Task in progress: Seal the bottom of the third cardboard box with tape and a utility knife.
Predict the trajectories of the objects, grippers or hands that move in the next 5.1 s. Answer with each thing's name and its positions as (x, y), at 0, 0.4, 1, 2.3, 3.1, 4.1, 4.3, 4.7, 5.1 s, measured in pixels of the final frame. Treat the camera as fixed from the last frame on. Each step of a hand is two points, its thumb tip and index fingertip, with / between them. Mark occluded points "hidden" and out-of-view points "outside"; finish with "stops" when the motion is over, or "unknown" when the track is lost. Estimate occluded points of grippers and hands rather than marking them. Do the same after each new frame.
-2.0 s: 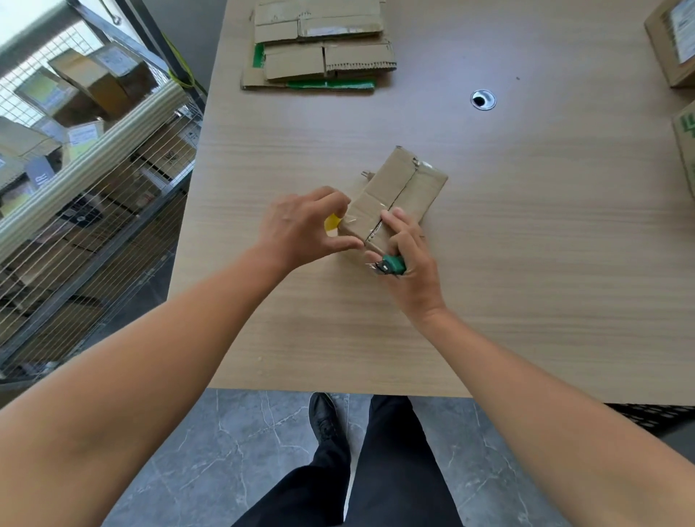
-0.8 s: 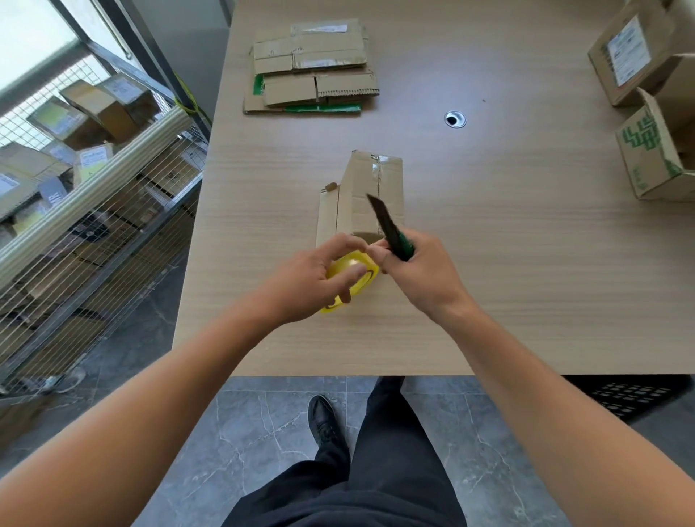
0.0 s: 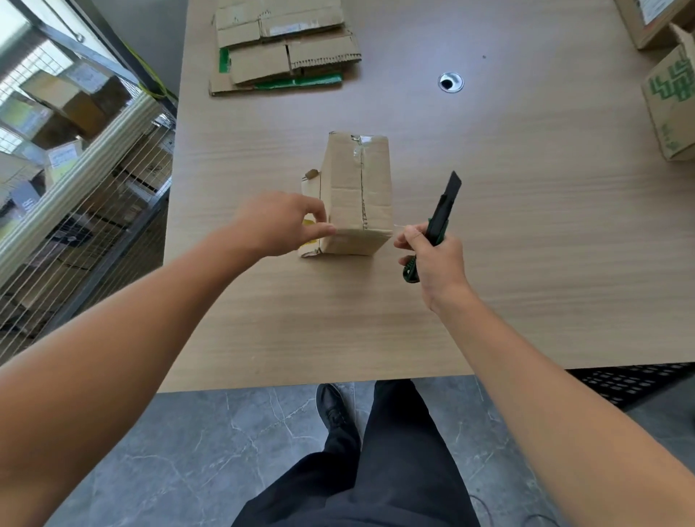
small brown cardboard box: (355, 193) (357, 182) (345, 163) (344, 190) (334, 199) (356, 179) (358, 174) (342, 185) (320, 202)
yellow tape roll: (308, 226) (308, 219) (313, 213) (277, 260) (295, 193) (324, 188) (329, 186) (277, 184) (262, 168)
green utility knife: (435, 226) (409, 226) (396, 205) (360, 247) (370, 229) (401, 209) (398, 199) (396, 186) (372, 193)
left hand: (334, 223)/(317, 226) (340, 224)/(314, 213) (343, 212)/(318, 208) (304, 236)/(300, 244) (321, 224)/(305, 183) (350, 217)/(328, 191) (355, 209)/(334, 185) (295, 184)/(287, 172) (284, 176)/(271, 158)
right hand: (408, 230)/(405, 235) (386, 221)/(389, 210) (375, 202)/(372, 173) (353, 235)/(372, 252) (370, 227)/(362, 228) (368, 226)/(398, 189) (358, 216)/(391, 192) (366, 212)/(383, 186) (353, 225)/(365, 207)

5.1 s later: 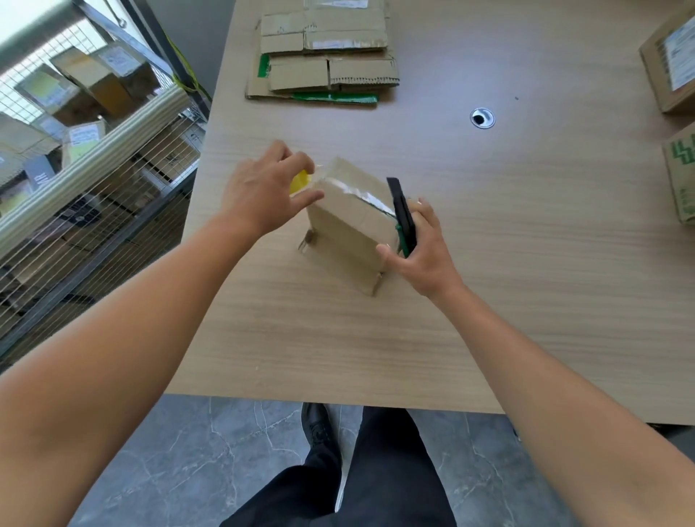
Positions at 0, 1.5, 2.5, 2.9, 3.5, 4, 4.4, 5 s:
small brown cardboard box: (352, 223) (350, 255) (350, 255) (350, 255) (362, 231) (357, 210) (353, 192) (352, 198)
yellow tape roll: (299, 181) (318, 338) (288, 307) (310, 285) (318, 276) (317, 267) (320, 257) (287, 291)
green utility knife: (403, 221) (374, 321) (427, 289) (421, 284) (409, 277) (416, 251) (430, 219) (360, 286)
left hand: (320, 192)/(308, 173) (328, 337)/(345, 331) (305, 297)/(303, 296) (327, 285)/(324, 275) (348, 279)/(321, 276) (346, 264)/(326, 259) (345, 253)/(326, 250) (315, 262)/(313, 266)
right hand: (380, 249)/(394, 233) (336, 328)/(350, 328) (398, 289)/(410, 296) (399, 278)/(400, 280) (381, 275)/(396, 276) (396, 244)/(402, 253) (414, 218)/(420, 232) (350, 279)/(363, 290)

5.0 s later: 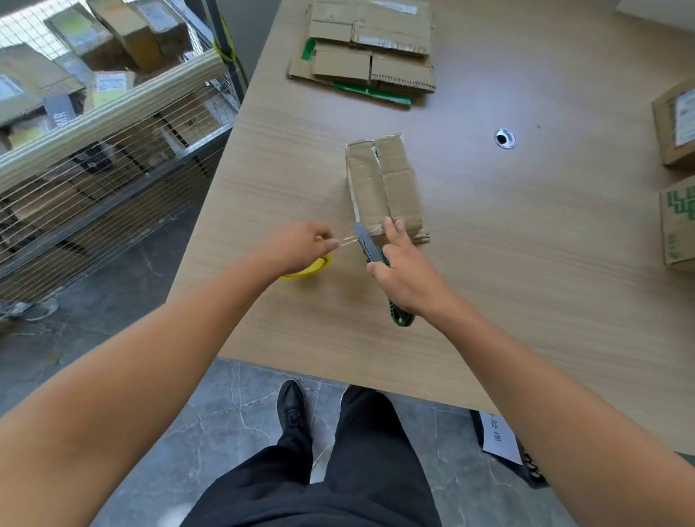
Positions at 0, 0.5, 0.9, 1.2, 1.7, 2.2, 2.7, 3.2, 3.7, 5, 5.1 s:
small brown cardboard box: (384, 187) (390, 191) (380, 191) (380, 191) (380, 191) (380, 191) (387, 188) (385, 187) (418, 176) (404, 215) (404, 213)
yellow tape roll: (305, 265) (273, 248) (231, 246) (228, 252) (229, 255) (227, 263) stops
green utility knife: (380, 269) (379, 278) (348, 272) (299, 278) (294, 268) (314, 289) stops
left hand: (338, 242)/(333, 246) (344, 231)/(336, 236) (261, 265)/(263, 260) (252, 277)/(261, 270) (257, 284)/(270, 258) (295, 234)/(290, 210) (362, 180)/(358, 171) (355, 152)/(383, 162) (405, 140)/(396, 162) (432, 248)/(395, 163) (430, 245)/(395, 165)
right hand: (371, 262)/(380, 275) (368, 269)/(379, 268) (349, 288)/(361, 289) (302, 292)/(309, 290) (294, 281)/(301, 256) (349, 250)/(358, 227) (409, 201)/(415, 187) (427, 170)/(412, 169) (498, 141)/(464, 150) (433, 167)/(448, 140) (431, 169)/(447, 143)

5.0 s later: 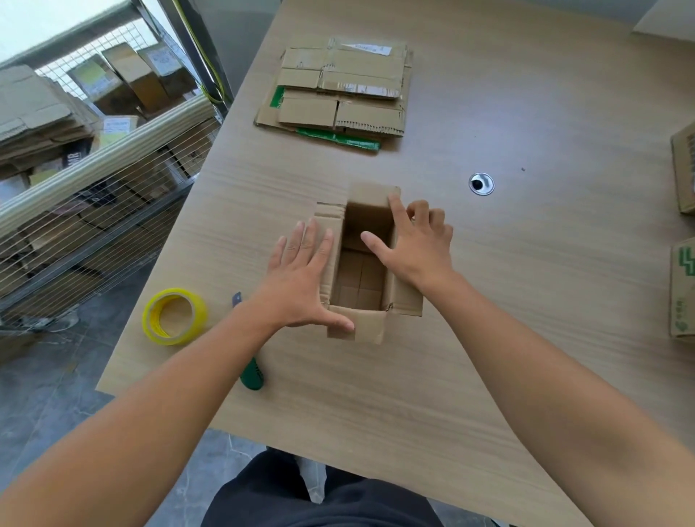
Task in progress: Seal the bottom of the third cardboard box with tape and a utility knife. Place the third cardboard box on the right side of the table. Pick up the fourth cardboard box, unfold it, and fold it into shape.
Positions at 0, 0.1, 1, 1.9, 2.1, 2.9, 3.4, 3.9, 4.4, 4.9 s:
small brown cardboard box: (364, 266) (365, 262) (549, 358) outside stops
cardboard box with torn white label: (343, 70) (343, 70) (343, 70) (343, 70) (343, 70) (345, 73) (381, 188) (423, 319) (410, 331) (395, 343)
left hand: (354, 323)/(327, 228) (357, 317)/(328, 229) (556, 410)/(557, 343) (604, 307)/(589, 283) (443, 205)/(421, 194) (302, 60)/(282, 70) (326, 194)/(317, 168) (387, 330)/(377, 295) (383, 349)/(386, 334) (370, 341)/(362, 329)
right hand: (368, 231)/(394, 199) (367, 232)/(394, 200) (595, 439)/(646, 414) (689, 353)/outside (501, 225)/(515, 209) (385, 74)/(395, 74) (427, 208)/(439, 197) (486, 349)/(507, 324) (457, 373)/(456, 358) (444, 362)/(458, 328)

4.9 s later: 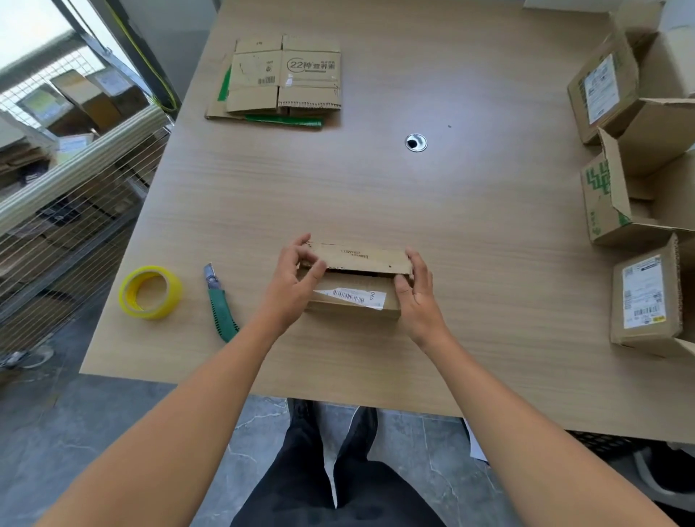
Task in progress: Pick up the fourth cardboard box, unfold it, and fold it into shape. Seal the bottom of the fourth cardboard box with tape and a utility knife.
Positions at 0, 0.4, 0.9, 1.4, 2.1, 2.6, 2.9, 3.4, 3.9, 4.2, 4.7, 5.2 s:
cardboard box with torn white label: (356, 279) (352, 292) (343, 305) (322, 293) (336, 285) (331, 285) (315, 282) (319, 285) (329, 282) (330, 282) (325, 280) (320, 279)
yellow tape roll: (150, 292) (150, 292) (150, 292) (170, 287) (309, 272) (295, 273) (234, 282) (266, 280) (279, 279) (281, 279) (281, 278) (235, 284)
left hand: (327, 266)/(319, 259) (323, 271)/(310, 259) (309, 279)/(302, 273) (183, 306)/(172, 298) (316, 306)/(311, 296) (300, 300)/(277, 293) (249, 285)/(240, 259) (279, 277)/(290, 256) (295, 281)/(293, 259) (297, 280)/(293, 256) (299, 279)/(293, 255) (253, 278)/(257, 258)
right hand: (395, 278)/(403, 248) (396, 283)/(402, 260) (342, 326)/(349, 290) (323, 311)/(330, 275) (337, 293)/(337, 286) (345, 293)/(342, 268) (344, 283)/(343, 292) (360, 273)/(346, 276) (383, 272)/(387, 288) (384, 272)/(386, 290) (335, 278)/(345, 246) (333, 276)/(337, 247)

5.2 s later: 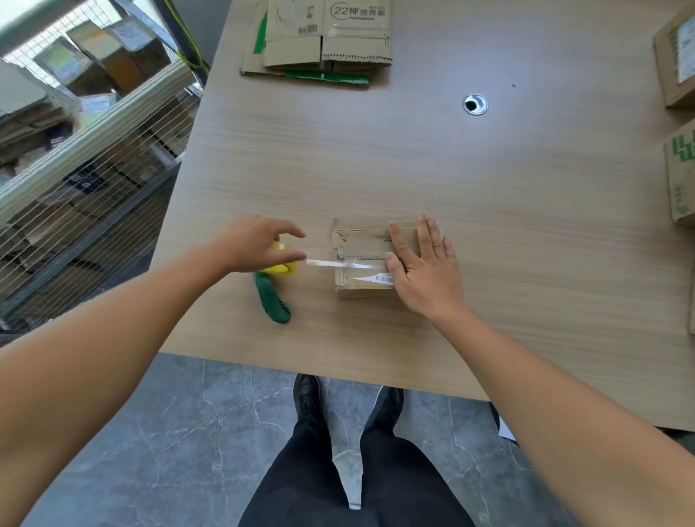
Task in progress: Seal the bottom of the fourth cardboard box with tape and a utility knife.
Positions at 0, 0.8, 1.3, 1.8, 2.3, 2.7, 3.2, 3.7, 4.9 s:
cardboard box with torn white label: (377, 256) (397, 239) (421, 235) (418, 233) (403, 225) (403, 219) (399, 222) (399, 226) (411, 219)
yellow tape roll: (278, 260) (306, 242) (312, 239) (315, 243) (328, 236) (312, 238) (297, 231) (288, 234) (346, 209)
green utility knife: (269, 296) (269, 296) (250, 289) (378, 310) (367, 224) (356, 231) (352, 240) (356, 254) (372, 242)
left hand: (306, 254)/(307, 232) (346, 234)/(371, 212) (351, 232)/(375, 208) (356, 235)/(377, 207) (351, 234)/(357, 201) (334, 224)/(338, 206) (320, 228)/(321, 225) (324, 229)/(324, 228) (355, 233)/(351, 203)
right hand: (392, 254)/(396, 222) (407, 227)/(420, 198) (249, 303)/(272, 269) (377, 328)/(383, 321) (373, 241)/(379, 249) (363, 241)/(370, 245) (369, 246)/(369, 264) (366, 253)/(376, 249) (366, 256)/(380, 249)

